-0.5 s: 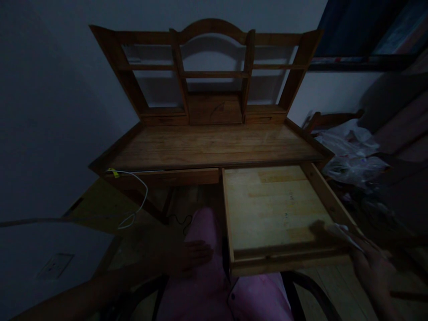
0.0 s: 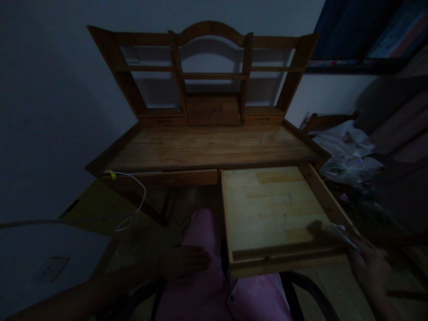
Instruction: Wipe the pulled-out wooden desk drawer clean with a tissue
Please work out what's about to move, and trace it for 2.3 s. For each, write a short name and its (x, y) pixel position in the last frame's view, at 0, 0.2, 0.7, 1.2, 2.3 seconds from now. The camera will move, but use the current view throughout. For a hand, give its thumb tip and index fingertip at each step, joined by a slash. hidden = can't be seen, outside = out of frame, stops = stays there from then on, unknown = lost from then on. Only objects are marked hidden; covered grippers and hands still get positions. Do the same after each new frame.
left hand: (192, 286)/(211, 267) (193, 279)/(211, 262) (194, 219)/(199, 211) (171, 238)/(178, 227) (187, 278)/(200, 261)

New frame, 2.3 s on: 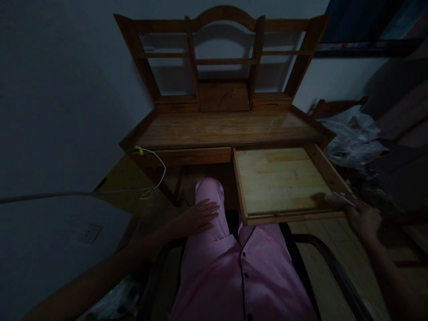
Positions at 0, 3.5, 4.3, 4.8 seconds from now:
white tissue: (338, 200) (316, 199) (285, 208) (333, 188)
left hand: (211, 227)/(220, 216) (248, 170)/(250, 171) (247, 172)/(248, 173) (248, 173)/(247, 173)
right hand: (349, 203)/(350, 198) (316, 196)/(321, 202) (288, 209)/(290, 212) (340, 188)/(342, 191)

